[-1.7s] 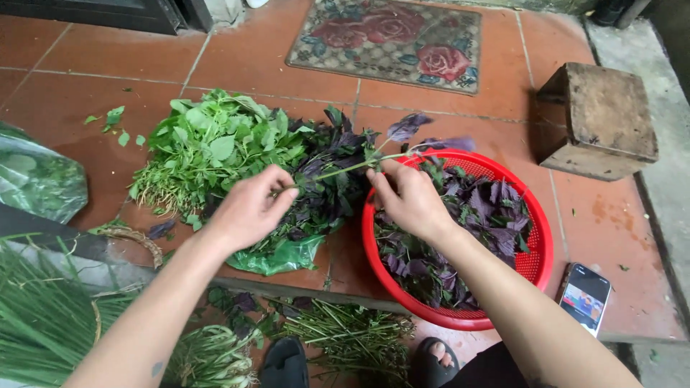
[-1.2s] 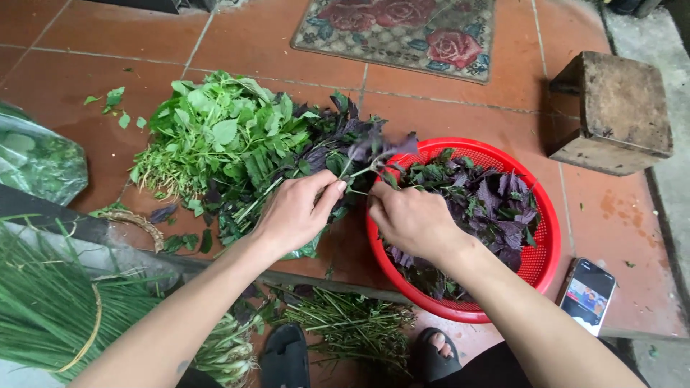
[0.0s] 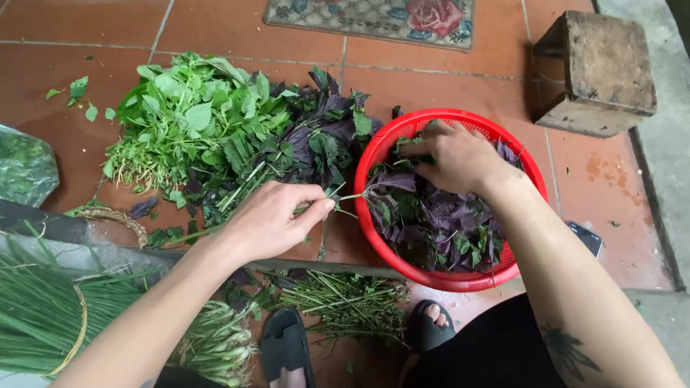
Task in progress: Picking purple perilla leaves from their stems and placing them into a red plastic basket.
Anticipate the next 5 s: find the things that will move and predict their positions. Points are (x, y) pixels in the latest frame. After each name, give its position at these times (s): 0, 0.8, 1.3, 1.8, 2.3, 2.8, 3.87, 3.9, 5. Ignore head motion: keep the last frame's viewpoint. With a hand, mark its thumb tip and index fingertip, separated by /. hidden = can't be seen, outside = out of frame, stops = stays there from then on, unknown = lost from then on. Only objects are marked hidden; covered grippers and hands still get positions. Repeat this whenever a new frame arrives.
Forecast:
purple perilla stem: (336, 198) (343, 189) (335, 181) (341, 188) hidden hidden hidden hidden hidden
left hand: (320, 207)/(325, 226) (337, 198)/(341, 216) (331, 182)/(334, 197) (331, 192)/(339, 195) (371, 242)/(378, 248) (317, 180)/(306, 177) (287, 180)/(277, 167) (274, 181)/(262, 165) (279, 186)/(273, 191)
right hand: (414, 168)/(398, 152) (408, 146)/(407, 140) (370, 178)/(370, 177) (366, 186)/(357, 179) (387, 172)/(384, 163) (439, 175)/(443, 166) (412, 194)/(407, 182) (412, 191)/(407, 181) (395, 185)/(397, 169)

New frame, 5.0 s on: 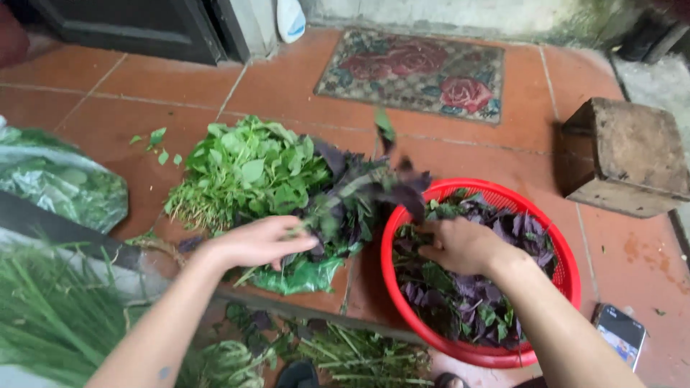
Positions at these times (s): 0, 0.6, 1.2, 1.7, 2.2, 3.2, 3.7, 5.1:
long purple perilla stem: (336, 199) (374, 199) (387, 213) (372, 216) (366, 244) (358, 230) (363, 213) (373, 224)
left hand: (313, 241)/(306, 243) (341, 222)/(344, 234) (368, 237)/(367, 240) (341, 232)/(344, 232) (361, 267)/(359, 257) (341, 236)/(338, 254) (347, 222)/(351, 236) (360, 235)/(360, 241)
right hand: (419, 248)/(422, 233) (382, 211)/(376, 203) (379, 252)/(382, 251) (422, 213)/(423, 200) (402, 228)/(395, 233) (495, 228)/(508, 226) (406, 232)/(402, 212) (394, 237)/(393, 238)

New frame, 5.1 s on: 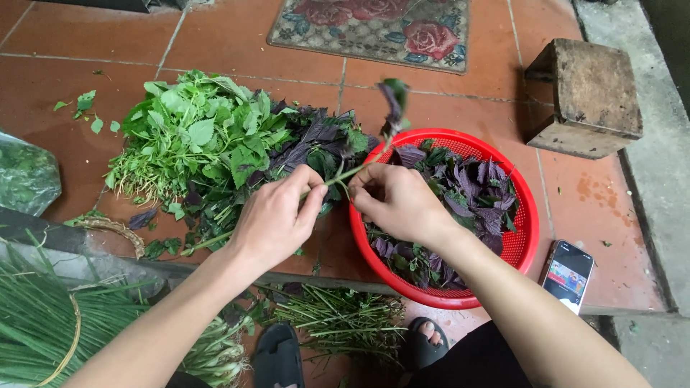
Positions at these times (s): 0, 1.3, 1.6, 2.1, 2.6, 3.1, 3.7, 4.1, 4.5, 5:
long purple perilla stem: (332, 181) (337, 191) (329, 206) (319, 207) (230, 257) hidden hidden hidden hidden hidden
left hand: (318, 193)/(319, 200) (332, 202)/(335, 209) (327, 208)/(330, 216) (326, 212)/(331, 230) (346, 218)/(352, 231) (325, 217)/(303, 239) (274, 242)/(244, 235) (250, 237)/(232, 257) (272, 226)/(252, 233) (308, 183)/(293, 205)
right hand: (355, 193)/(355, 194) (417, 185)/(416, 182) (373, 193)/(361, 172) (411, 180)/(403, 157) (361, 195)/(366, 196) (400, 173)/(414, 141) (408, 172)/(412, 156) (438, 152)/(443, 147) (445, 148)/(449, 146) (421, 171)/(427, 159)

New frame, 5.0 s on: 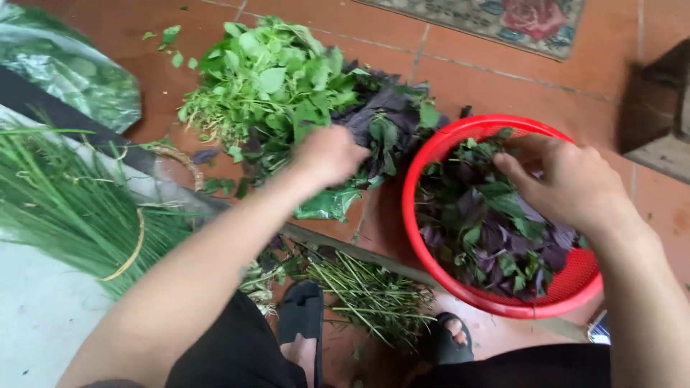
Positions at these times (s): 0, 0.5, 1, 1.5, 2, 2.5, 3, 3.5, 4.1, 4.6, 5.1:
leafy perilla stem bunch: hidden hidden hidden hidden hidden hidden hidden hidden (327, 60) (341, 83) (391, 94)
left hand: (367, 151)/(348, 171) (308, 185)/(291, 187) (306, 145)/(312, 146) (313, 164)/(333, 157) (345, 156)/(339, 152) (441, 216)/(447, 199) (353, 179)/(347, 162) (299, 164)/(286, 138) (271, 93)/(265, 101) (296, 125)/(305, 123) (338, 126)/(333, 104)
right hand: (499, 161)/(507, 150) (484, 165)/(489, 150) (485, 172)/(490, 155) (482, 179)/(489, 160) (483, 181)/(488, 157) (497, 168)/(498, 151) (486, 179)/(486, 159) (473, 184)/(477, 165) (471, 183)/(474, 163) (455, 189)/(455, 170) (421, 185)/(417, 173)

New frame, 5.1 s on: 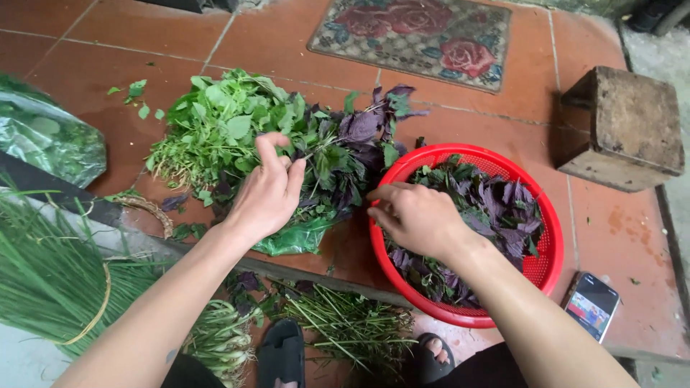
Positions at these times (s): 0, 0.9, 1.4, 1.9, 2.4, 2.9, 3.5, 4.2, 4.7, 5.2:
leafy perilla stem bunch: (340, 135) (324, 140) (358, 150) (369, 162) (371, 168) (358, 188) (374, 176) (379, 187) (370, 163) (380, 185)
left hand: (295, 166)/(288, 147) (306, 170)/(279, 174) (325, 196)/(332, 192) (340, 195)/(346, 194) (349, 207)/(356, 212) (334, 222)/(328, 230) (341, 216)/(343, 219) (334, 203)/(333, 203) (315, 193)/(312, 196) (354, 215)/(357, 225)
right hand: (377, 212)/(373, 202) (372, 224)/(372, 215) (361, 192)/(354, 175) (366, 204)/(370, 196) (387, 188)/(389, 189) (429, 175)/(428, 163) (356, 215)/(351, 221) (379, 197)/(386, 198) (402, 188)/(408, 216) (360, 199)/(360, 196)

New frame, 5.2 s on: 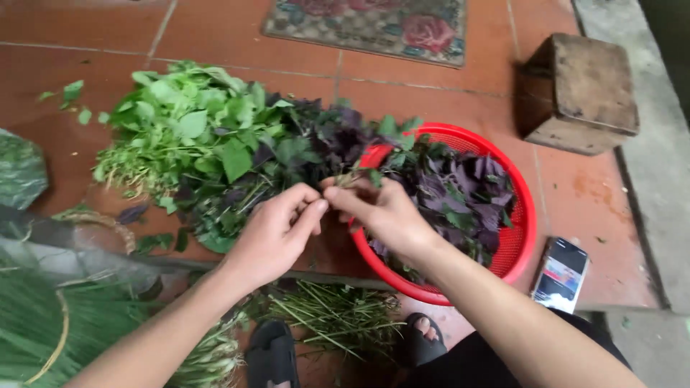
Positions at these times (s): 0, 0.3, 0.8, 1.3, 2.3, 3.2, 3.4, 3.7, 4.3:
leafy perilla stem bunch: (345, 172) (334, 170) (339, 170) (352, 199) (330, 211) hidden hidden hidden hidden
small perilla sprig: hidden hidden hidden hidden hidden hidden (398, 144) (359, 145) (394, 137)
left hand: (320, 206)/(324, 217) (308, 204)/(315, 208) (309, 204)/(318, 209) (345, 221)/(348, 226) (314, 221)/(317, 236) (356, 366)/(358, 338) (364, 298)/(362, 291) (338, 170)/(338, 160) (382, 149)/(382, 147)
right hand: (325, 189)/(326, 186) (348, 172)/(352, 176) (353, 190)/(345, 175) (371, 196)/(385, 190) (385, 164)/(381, 160) (418, 146)/(424, 126) (415, 138)/(417, 134) (387, 131)/(389, 125) (404, 133)/(404, 126)

